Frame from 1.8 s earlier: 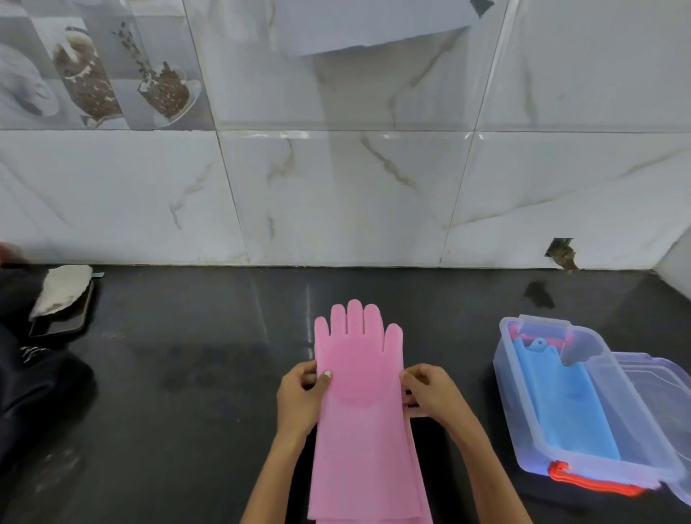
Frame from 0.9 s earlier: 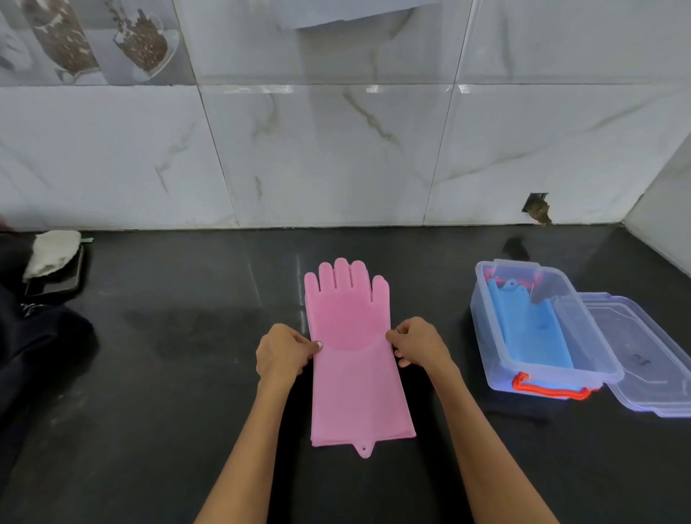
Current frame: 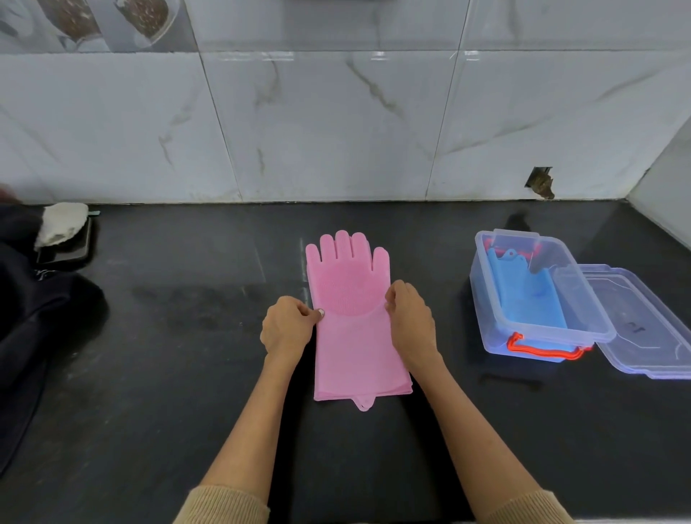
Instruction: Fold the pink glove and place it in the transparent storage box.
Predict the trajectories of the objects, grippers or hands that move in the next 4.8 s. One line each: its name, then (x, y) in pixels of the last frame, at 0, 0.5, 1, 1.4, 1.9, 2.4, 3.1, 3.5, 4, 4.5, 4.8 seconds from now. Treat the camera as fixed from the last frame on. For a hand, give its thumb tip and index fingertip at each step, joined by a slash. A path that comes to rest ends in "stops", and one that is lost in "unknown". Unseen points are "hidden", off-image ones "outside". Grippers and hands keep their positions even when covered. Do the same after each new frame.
pink silicone gloves: (354, 321) (355, 321) (355, 322) (355, 323) (349, 268) (345, 267) (346, 267) (345, 264) (344, 275) (364, 301) (402, 270)
left hand: (320, 309)/(314, 319) (317, 309)/(310, 309) (294, 323)/(324, 309) (327, 322)/(333, 302) (313, 296)/(313, 298) (312, 278)/(310, 298) (317, 269)/(306, 246) (314, 264)/(316, 240) (314, 274)/(306, 261) (328, 293)/(323, 275) (360, 260)/(352, 241)
right hand: (392, 300)/(391, 298) (392, 303)/(386, 305) (390, 322)/(376, 306) (401, 330)/(374, 312) (385, 270)/(395, 288) (389, 282)/(387, 285) (386, 255)/(389, 243) (378, 256)/(371, 243) (366, 264)/(371, 252) (387, 287)/(397, 274) (434, 254)/(445, 239)

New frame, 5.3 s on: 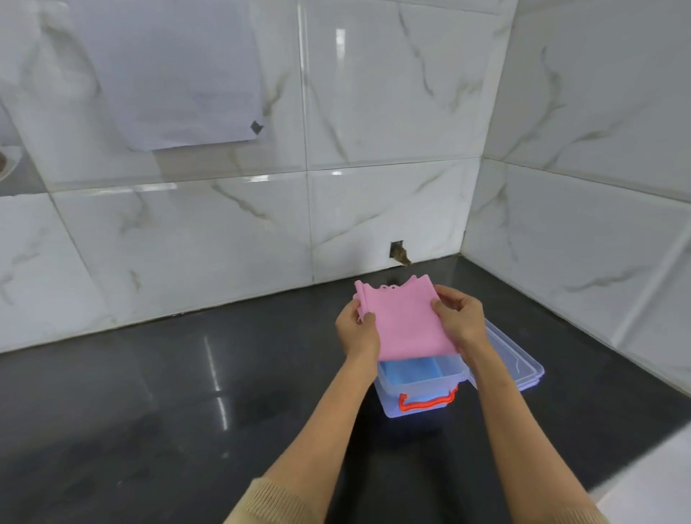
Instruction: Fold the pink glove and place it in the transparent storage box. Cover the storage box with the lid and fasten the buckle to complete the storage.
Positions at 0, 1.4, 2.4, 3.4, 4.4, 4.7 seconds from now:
pink silicone gloves: (405, 320) (393, 339) hidden (244, 417) (232, 407) (232, 407)
transparent storage box with red buckles: (419, 376) (419, 376) (419, 376) (241, 423) (235, 412) (235, 412)
left hand: (369, 317)/(374, 298) (399, 368)/(384, 317) unknown
right hand: (433, 303)/(433, 290) (405, 354)/(403, 312) unknown

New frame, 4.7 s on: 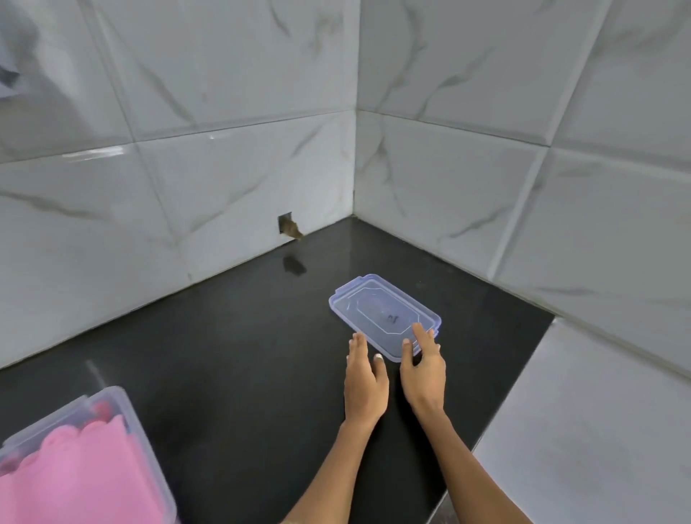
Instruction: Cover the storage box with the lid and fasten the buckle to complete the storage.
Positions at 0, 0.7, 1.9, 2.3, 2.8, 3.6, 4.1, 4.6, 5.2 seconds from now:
transparent box lid: (384, 316) (384, 311) (56, 521) (77, 504) (75, 507) (84, 500) stops
left hand: (377, 356)/(358, 330) (370, 333)/(347, 319) outside outside outside outside (9, 412)/(17, 455) outside outside
right hand: (406, 341)/(414, 324) (414, 317)/(429, 302) outside/(34, 513) (98, 472)/(108, 414) (83, 482)/(98, 414) (69, 381)/(79, 366) (77, 381)/(99, 403) (68, 374)/(96, 385) (68, 373)/(92, 376)

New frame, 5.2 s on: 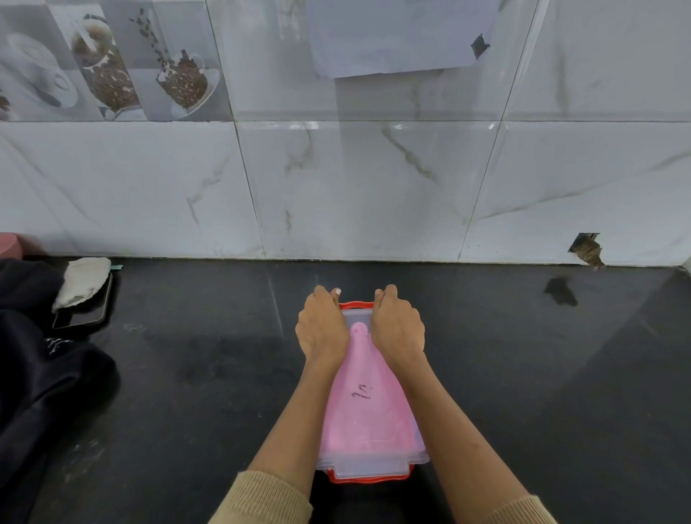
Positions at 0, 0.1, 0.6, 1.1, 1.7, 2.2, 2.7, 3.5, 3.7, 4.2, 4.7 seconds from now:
left hand: (332, 290)/(328, 305) (332, 290)/(327, 303) (329, 288)/(326, 302) (334, 283)/(336, 303) (351, 416)/(357, 409) (377, 490)/(344, 431) (363, 474)/(343, 422) (341, 459)/(338, 427) (337, 455)/(338, 431) (298, 346)/(302, 322) (344, 318)/(341, 299)
right hand: (380, 290)/(386, 300) (381, 290)/(385, 302) (387, 292)/(389, 300) (381, 292)/(385, 295) (381, 411)/(371, 401) (382, 463)/(397, 422) (373, 463)/(399, 424) (408, 455)/(399, 432) (415, 447)/(402, 435) (418, 442)/(396, 431) (431, 431)/(409, 398)

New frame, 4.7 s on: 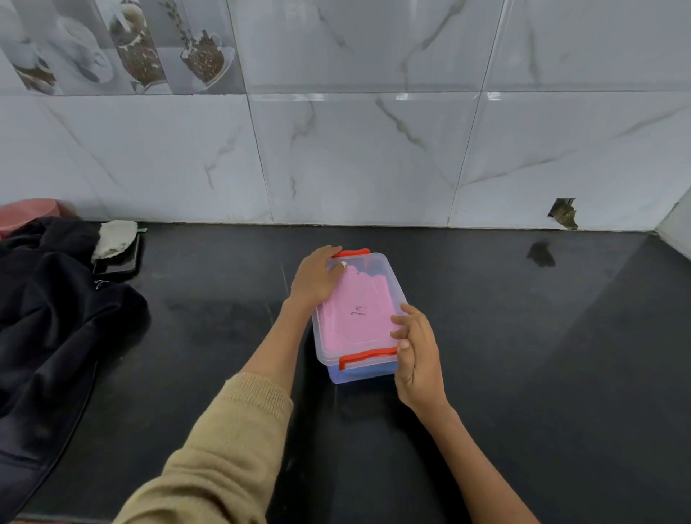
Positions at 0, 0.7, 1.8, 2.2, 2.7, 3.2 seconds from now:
pink silicone gloves: (356, 311) (384, 326) (377, 324) (434, 321) (533, 336) (540, 343)
transparent storage box with red buckles: (358, 319) (388, 334) (380, 331) (435, 329) (533, 343) (544, 349)
transparent box lid: (358, 307) (387, 321) (380, 319) (436, 318) (535, 332) (548, 338)
left hand: (340, 261)/(338, 247) (306, 314)/(303, 302) (310, 321)/(338, 318) (378, 296)/(402, 305) (465, 292)/(463, 285) (528, 344)/(504, 316)
right hand: (403, 329)/(391, 317) (456, 296)/(442, 285) (440, 325)/(428, 306) (498, 344)/(511, 311) (551, 389)/(608, 373) (536, 396)/(602, 379)

